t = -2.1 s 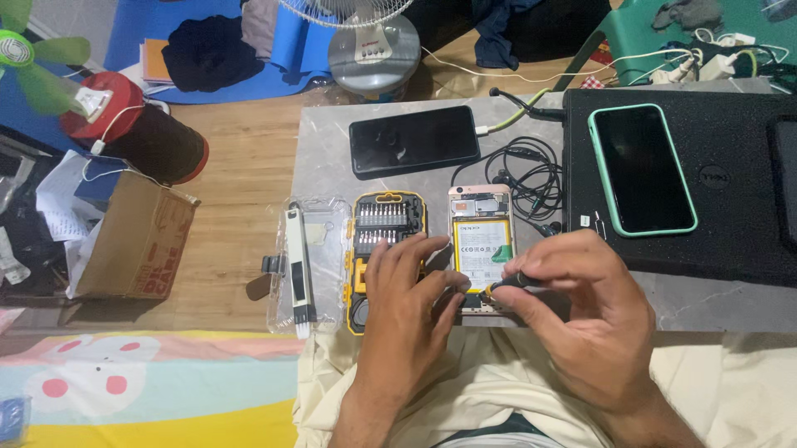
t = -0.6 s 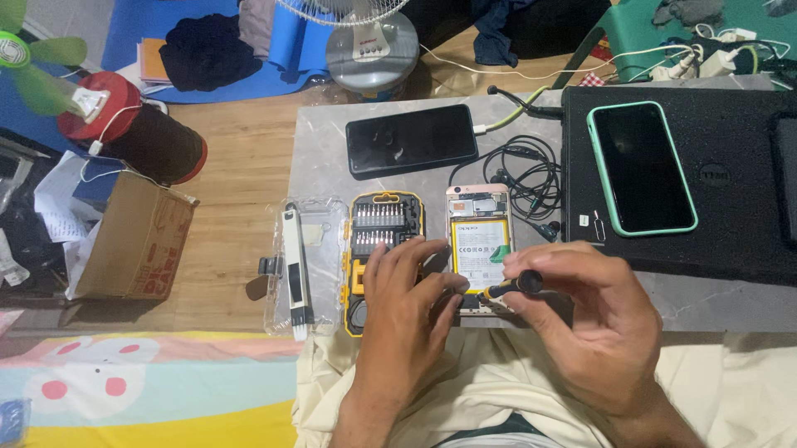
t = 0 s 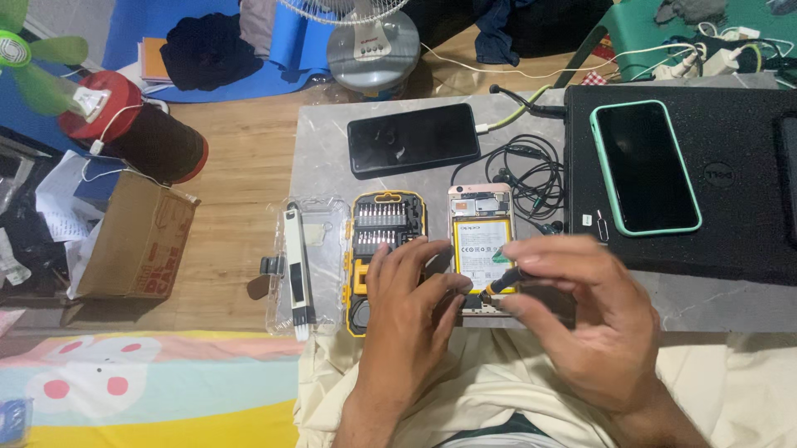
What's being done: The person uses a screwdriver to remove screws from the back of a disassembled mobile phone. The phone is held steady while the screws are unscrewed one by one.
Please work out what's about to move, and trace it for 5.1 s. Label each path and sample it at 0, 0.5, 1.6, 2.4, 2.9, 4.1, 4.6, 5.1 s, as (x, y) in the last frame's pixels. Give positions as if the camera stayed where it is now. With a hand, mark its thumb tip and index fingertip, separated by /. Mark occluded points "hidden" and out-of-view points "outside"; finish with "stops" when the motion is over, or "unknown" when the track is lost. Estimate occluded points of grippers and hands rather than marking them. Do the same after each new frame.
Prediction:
black and yellow precision screwdriver: (508, 280) (513, 283) (515, 282) (523, 282) (537, 268) (574, 231) (585, 238) (593, 249)
left hand: (459, 302)/(462, 282) (461, 302)/(464, 284) (461, 303)/(466, 286) (462, 301)/(465, 286) (471, 305)/(472, 282) (493, 265)/(497, 252) (495, 288)/(504, 263) (498, 291)/(510, 263)
right hand: (509, 304)/(532, 266) (505, 304)/(536, 265) (525, 303)/(544, 272) (520, 301)/(546, 268) (548, 279)/(579, 244) (586, 239)/(617, 204) (598, 244)/(636, 203) (609, 251)/(648, 212)

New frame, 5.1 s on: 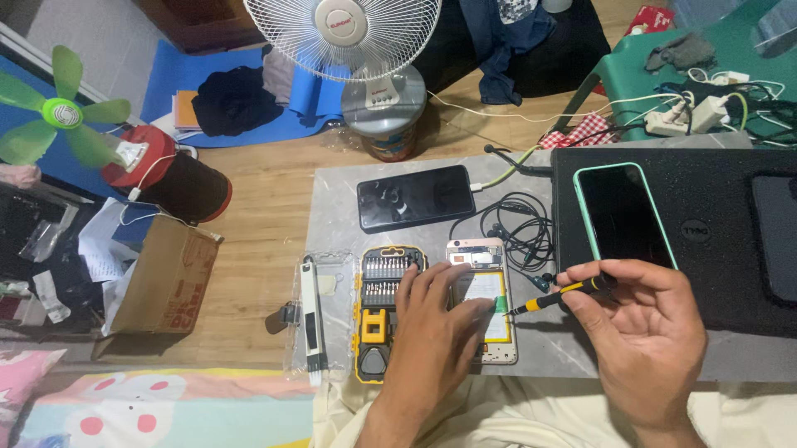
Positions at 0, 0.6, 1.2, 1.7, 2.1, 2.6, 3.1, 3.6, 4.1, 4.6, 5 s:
black and yellow precision screwdriver: (560, 296) (561, 300) (517, 328) (514, 334) (512, 336) (498, 355) (492, 351) (498, 344) (507, 338) (507, 342) (486, 352)
left hand: (479, 331)/(489, 306) (474, 326)/(475, 309) (448, 343)/(438, 327) (450, 345)/(442, 333) (454, 351)/(447, 334) (451, 349)/(446, 334) stops
right hand: (575, 298)/(608, 265) (578, 303)/(609, 268) (527, 341)/(545, 299) (521, 348)/(540, 309) (519, 349)/(534, 310) (501, 373)/(512, 343) (521, 377)/(493, 352) (510, 359)/(504, 336) (523, 351)/(528, 330) (524, 354)/(524, 336) (487, 375)/(488, 346)

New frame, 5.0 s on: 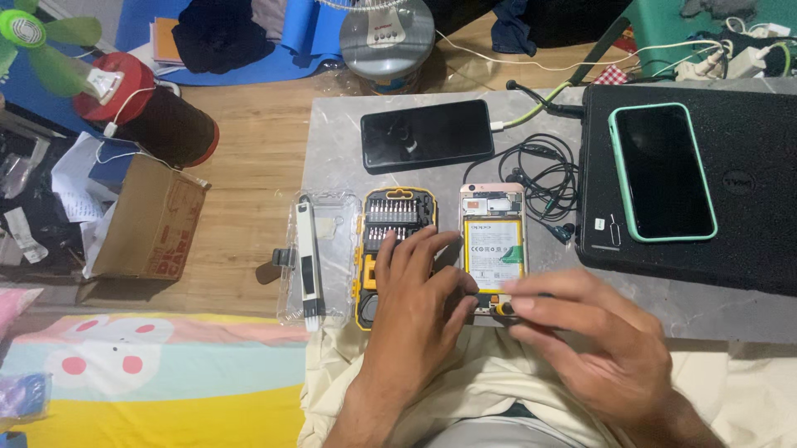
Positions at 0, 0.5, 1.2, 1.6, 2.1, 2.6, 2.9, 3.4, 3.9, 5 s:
black and yellow precision screwdriver: (517, 310) (522, 318) (517, 321) (520, 325) (524, 320) (536, 318) (534, 317) (538, 316) (541, 320) (528, 317)
right hand: (515, 335)/(522, 303) (515, 329)/(530, 302) (518, 343)/(528, 308) (509, 351)/(535, 324) (512, 339)/(543, 316) (538, 339)/(571, 302) (527, 332)/(558, 305) (539, 334)/(569, 301) (540, 341)/(578, 304) (518, 339)/(552, 311)

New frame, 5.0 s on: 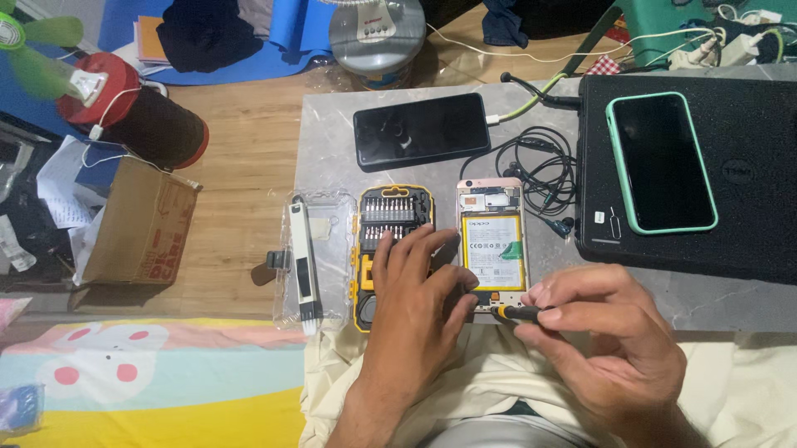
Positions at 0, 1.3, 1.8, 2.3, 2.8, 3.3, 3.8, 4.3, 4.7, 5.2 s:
black and yellow precision screwdriver: (526, 314) (525, 313) (523, 312) (525, 314) (534, 314) (532, 309) (533, 308) (544, 303) (557, 301) (554, 305)
left hand: (471, 302)/(468, 285) (473, 302)/(472, 283) (473, 305)/(472, 284) (475, 305)/(475, 283) (477, 307)/(476, 287) (477, 305)/(476, 289) (480, 312)/(477, 294) (483, 321)/(481, 297) (492, 318)/(487, 302) (493, 312)/(488, 300)
right hand: (516, 336)/(549, 307) (526, 326)/(548, 307) (525, 337)/(541, 311) (526, 339)/(544, 311) (538, 333)/(551, 300) (549, 330)/(557, 305) (549, 325)/(557, 302) (561, 322)/(569, 293) (577, 316)/(592, 284) (569, 319)/(583, 290)

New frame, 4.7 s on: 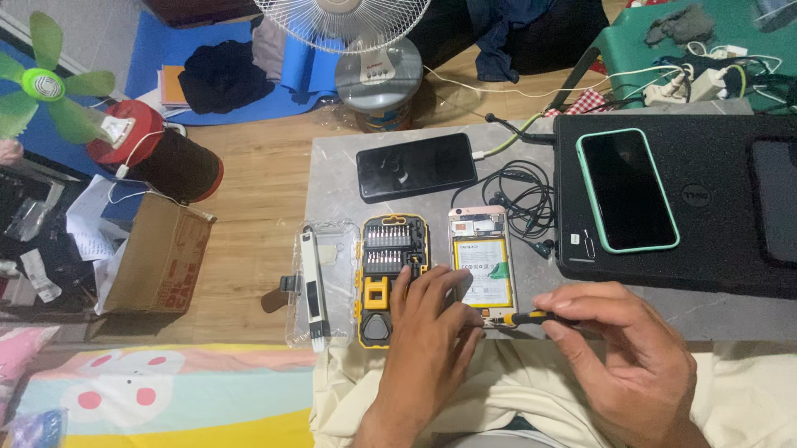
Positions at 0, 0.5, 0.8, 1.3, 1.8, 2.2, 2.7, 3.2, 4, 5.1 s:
black and yellow precision screwdriver: (530, 319) (529, 322) (522, 323) (521, 321) (521, 321) (521, 321) (520, 321) (511, 319) (513, 317) (504, 323)
left hand: (478, 335)/(472, 321) (479, 329)/(474, 319) (466, 332)/(461, 316) stops
right hand: (549, 332)/(559, 303) (542, 335)/(552, 309) (539, 336)/(548, 308) (538, 333)/(549, 308) (535, 334)/(544, 309) (536, 334)/(545, 306) (535, 334)/(545, 306) (515, 331)/(529, 304) (528, 328)/(540, 296) (506, 342)/(515, 309)

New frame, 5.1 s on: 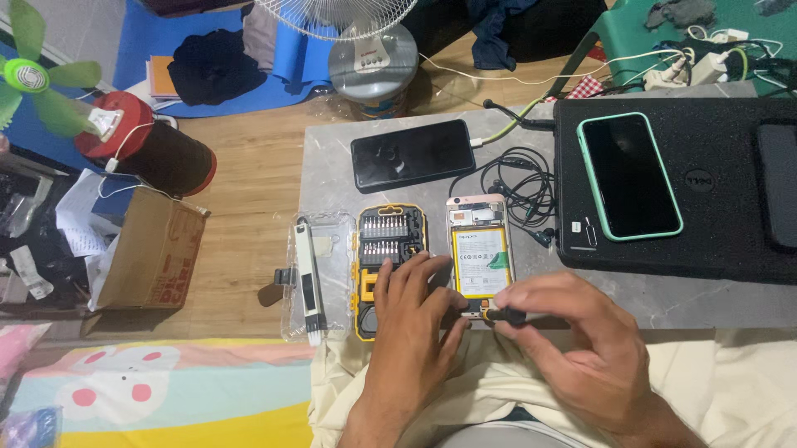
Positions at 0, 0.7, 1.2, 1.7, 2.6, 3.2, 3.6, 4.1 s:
black and yellow precision screwdriver: (506, 315) (505, 313) (505, 321) (503, 322) (497, 324) (500, 315) (511, 305) (527, 298)
left hand: (466, 323)/(459, 305) (464, 324)/(459, 306) (465, 324)/(460, 306) (466, 324)/(459, 306) (468, 330)/(460, 312) (472, 330)/(467, 310) (478, 327)/(472, 315) (480, 326)/(472, 318)
right hand: (508, 335)/(517, 301) (498, 332)/(513, 300) (494, 343)/(514, 312) (490, 344)/(507, 313) (491, 341)/(506, 314) (504, 327)/(507, 298) (518, 321)/(527, 289) (540, 314)/(552, 280)

